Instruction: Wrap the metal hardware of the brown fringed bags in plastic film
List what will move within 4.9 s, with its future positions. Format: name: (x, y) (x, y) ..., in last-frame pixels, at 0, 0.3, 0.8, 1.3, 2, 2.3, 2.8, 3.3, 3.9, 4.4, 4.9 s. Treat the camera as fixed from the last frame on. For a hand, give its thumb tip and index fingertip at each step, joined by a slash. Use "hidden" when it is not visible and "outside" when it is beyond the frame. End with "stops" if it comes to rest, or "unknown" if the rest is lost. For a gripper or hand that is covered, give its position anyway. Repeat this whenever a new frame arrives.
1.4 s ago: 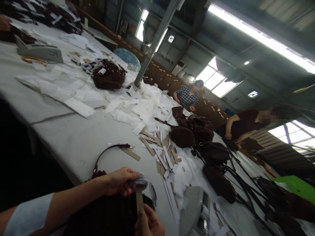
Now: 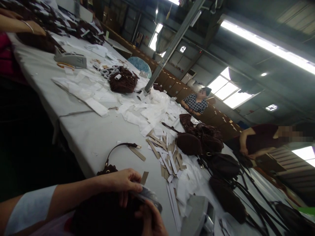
brown fringed bag: (108, 211) (110, 214) (108, 216) (107, 217) (106, 218) (107, 219) (110, 221) (110, 220) (119, 224) (118, 221) hidden
brown and white cardboard strip: (144, 179) (146, 188) (147, 189) (144, 186) (149, 191) (148, 187) (146, 194) (146, 195) (150, 194) (149, 193) hidden
left hand: (144, 191)/(141, 190) (140, 198)/(142, 200) (144, 196)/(147, 198) (149, 183)/(142, 191) (148, 194)/(146, 200) (146, 203)/(147, 199) (145, 200)/(141, 203) (144, 194)/(141, 202) stops

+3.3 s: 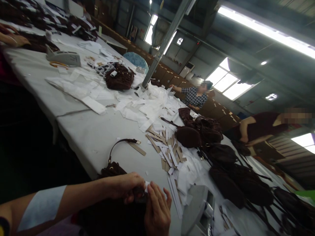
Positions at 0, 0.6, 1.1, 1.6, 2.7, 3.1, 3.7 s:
brown fringed bag: (114, 211) (123, 215) (122, 212) hidden (113, 200) (114, 196) (113, 196)
brown and white cardboard strip: (147, 187) (150, 185) (150, 185) hidden (150, 205) (150, 201) (148, 201)
piece of clear tape: hidden hidden (212, 230) outside (147, 212) (148, 207) hidden
right hand: (152, 198)/(149, 188) outside outside outside (147, 211)/(139, 222) (147, 208)/(140, 220) (149, 206)/(150, 194)

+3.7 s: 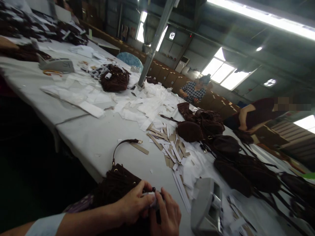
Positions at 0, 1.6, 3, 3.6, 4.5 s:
brown fringed bag: (118, 197) (151, 188) (157, 207) (158, 217) (147, 221)
brown and white cardboard strip: (152, 198) (171, 169) hidden hidden hidden
clear plastic film sleeve: hidden (191, 177) (186, 184) (183, 196) (175, 200)
left hand: (154, 192)/(151, 191) (150, 149)/(146, 155) (183, 185)/(171, 182) (190, 202)/(177, 199) (172, 178)/(165, 188)
right hand: (155, 202)/(155, 191) (192, 180)/(189, 179) (195, 185)/(186, 181) (188, 197)/(177, 197) (184, 204)/(178, 200)

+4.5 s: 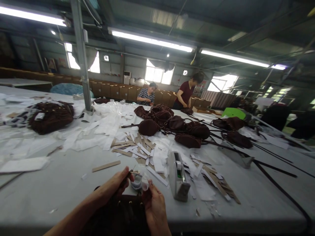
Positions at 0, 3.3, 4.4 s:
brown fringed bag: (123, 216) (110, 203) (103, 210)
clear plastic film sleeve: (143, 182) hidden (127, 166)
left hand: (132, 168)/(133, 180) (111, 183)/(109, 191) (122, 164)/(124, 165)

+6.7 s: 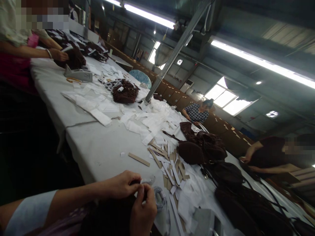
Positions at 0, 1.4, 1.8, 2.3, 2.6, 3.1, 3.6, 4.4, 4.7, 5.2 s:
brown fringed bag: (113, 218) (106, 216) (107, 212) (106, 215) (102, 215) (111, 208) (120, 217) (125, 224) (123, 226) (121, 230)
clear plastic film sleeve: (147, 180) (132, 175) (133, 171) (121, 162) (126, 164) (131, 163) (149, 188) (154, 200) (177, 201) (161, 201)
left hand: (141, 183)/(136, 190) (123, 175)/(121, 183) (124, 178)/(123, 172) (121, 161)/(124, 165) (121, 159)/(123, 170) (127, 162)/(127, 170) (136, 185)/(128, 191) (132, 179)/(136, 182) (174, 197)/(166, 204) (162, 206)/(155, 207)
right hand: (143, 186)/(140, 186) (136, 186)/(130, 189) (136, 165)/(133, 174) (123, 180)/(121, 173) (119, 182)/(115, 181) (133, 187)/(126, 187) (168, 184)/(168, 181) (193, 191)/(189, 188) (193, 194)/(191, 188) (172, 207)/(168, 194)

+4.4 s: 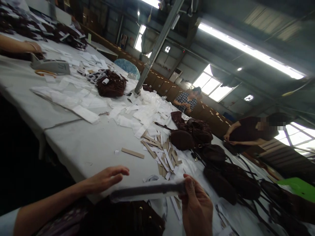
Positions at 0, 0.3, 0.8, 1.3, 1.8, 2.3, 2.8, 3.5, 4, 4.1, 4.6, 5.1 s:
brown fringed bag: (123, 219) (121, 221) (120, 224) (115, 216) (114, 212) (113, 215) (111, 217) (110, 219) (110, 223) (110, 224) (116, 217) (112, 223)
clear plastic film sleeve: (150, 190) (172, 188) (157, 190) (149, 184) (144, 184) (139, 185) (139, 182) (140, 191) (142, 193) (142, 193) (133, 182) (123, 198)
left hand: (127, 175)/(132, 176) (169, 186)/(162, 193) (158, 195)/(151, 197) (144, 189)/(137, 189) (139, 185)/(133, 189) (143, 181)/(136, 190) (142, 180)/(144, 182) (137, 197)/(143, 192) (140, 203)/(145, 195) (141, 200)/(143, 196) (136, 183)/(132, 183) (141, 190)/(135, 200)
right hand: (186, 177)/(183, 174) (186, 180)/(184, 173) (168, 193)/(164, 182) (154, 182)/(157, 178) (141, 187)/(148, 179) (140, 186)/(141, 185) (138, 186)/(142, 183) (138, 190)/(140, 190) (142, 191)/(144, 190) (141, 192)/(144, 190) (155, 188)/(155, 180) (141, 180)/(134, 181)

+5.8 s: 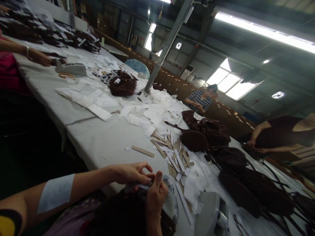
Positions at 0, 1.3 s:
left hand: (152, 181)/(152, 174) (146, 186)/(143, 198)
right hand: (159, 171)/(146, 176) (146, 181)/(142, 185)

